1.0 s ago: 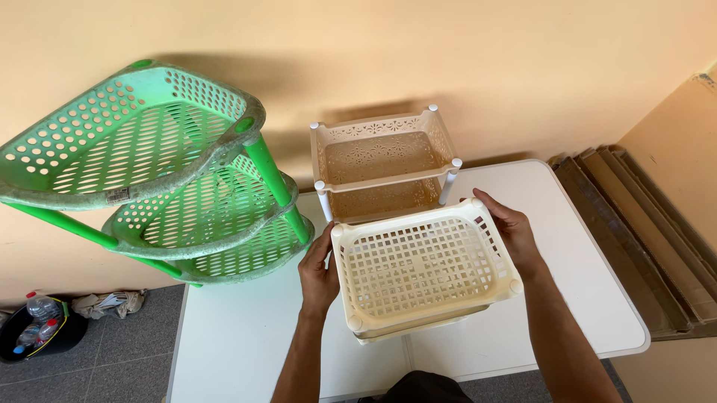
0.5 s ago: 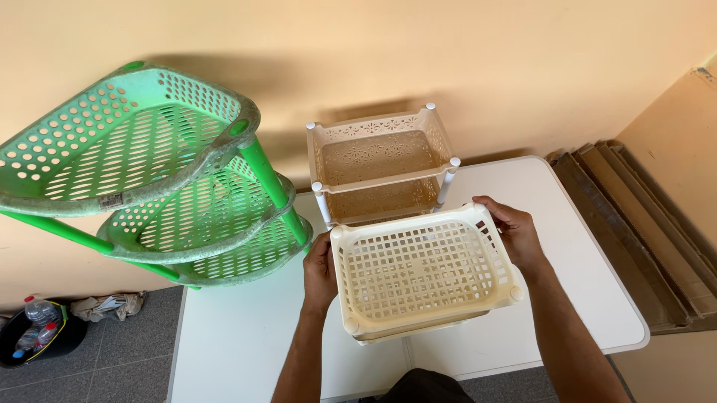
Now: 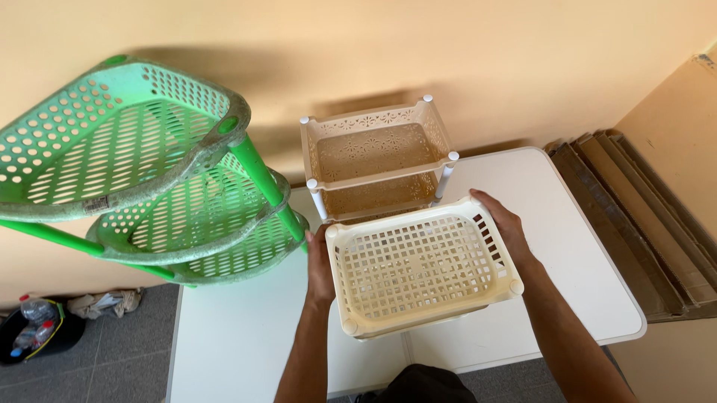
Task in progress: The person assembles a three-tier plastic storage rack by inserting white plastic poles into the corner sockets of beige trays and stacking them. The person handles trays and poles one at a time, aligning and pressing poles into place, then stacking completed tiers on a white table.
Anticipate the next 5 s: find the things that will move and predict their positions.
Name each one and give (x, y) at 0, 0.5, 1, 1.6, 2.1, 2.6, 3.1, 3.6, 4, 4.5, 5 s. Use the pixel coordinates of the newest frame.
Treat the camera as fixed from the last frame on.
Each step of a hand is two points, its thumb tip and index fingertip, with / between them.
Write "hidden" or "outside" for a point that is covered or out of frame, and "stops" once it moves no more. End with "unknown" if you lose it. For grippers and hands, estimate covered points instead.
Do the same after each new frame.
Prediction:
cream three-tier plastic rack: (421, 274) (424, 275) (426, 276) (427, 277) (427, 274) (420, 269) (415, 261) (386, 261) (386, 259) (397, 238) (440, 237)
left hand: (310, 232)/(343, 224) (329, 221)/(352, 222) (330, 223)/(348, 216) (325, 324)/(325, 301) (365, 341)/(364, 327) (354, 336)/(358, 320) (342, 326)/(345, 306) (323, 293)/(326, 275) (326, 288)/(331, 274) (337, 298)/(334, 279) (373, 316)/(368, 298)
right hand: (473, 220)/(470, 195) (472, 222)/(474, 197) (471, 222)/(476, 198) (494, 303)/(497, 283) (479, 317)/(475, 313) (489, 320)/(482, 310) (496, 324)/(488, 312) (437, 380)/(436, 350) (423, 385)/(424, 357) (483, 305)/(478, 294) (506, 281)/(507, 267)

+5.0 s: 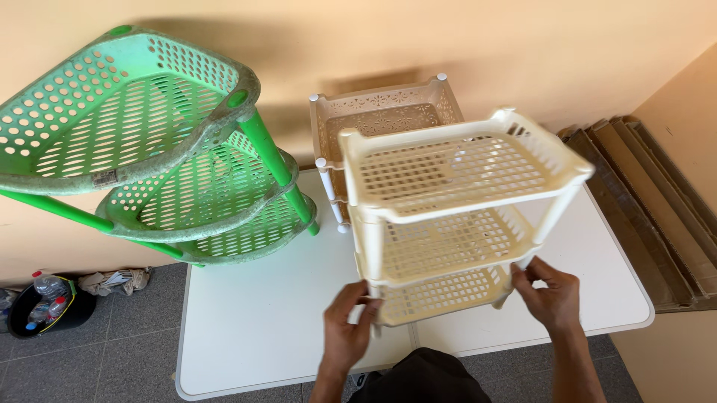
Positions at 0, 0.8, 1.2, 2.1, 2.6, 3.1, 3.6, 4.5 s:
cream three-tier plastic rack: (448, 224) (476, 230) (461, 238) (589, 220) (556, 140) (548, 138) stops
left hand: (379, 300)/(374, 282) (412, 309)/(408, 292) (381, 305)/(377, 294) (503, 269)/(499, 260) (495, 192)/(489, 186) (489, 187)/(483, 181) (493, 202)/(485, 182) (363, 301)/(355, 289)
right hand: (515, 270)/(516, 256) (533, 271)/(540, 254) (507, 290)/(511, 281) (623, 273)/(630, 269) (594, 183)/(596, 176) (582, 179)/(583, 173) (593, 187)/(608, 174) (430, 269)/(432, 254)

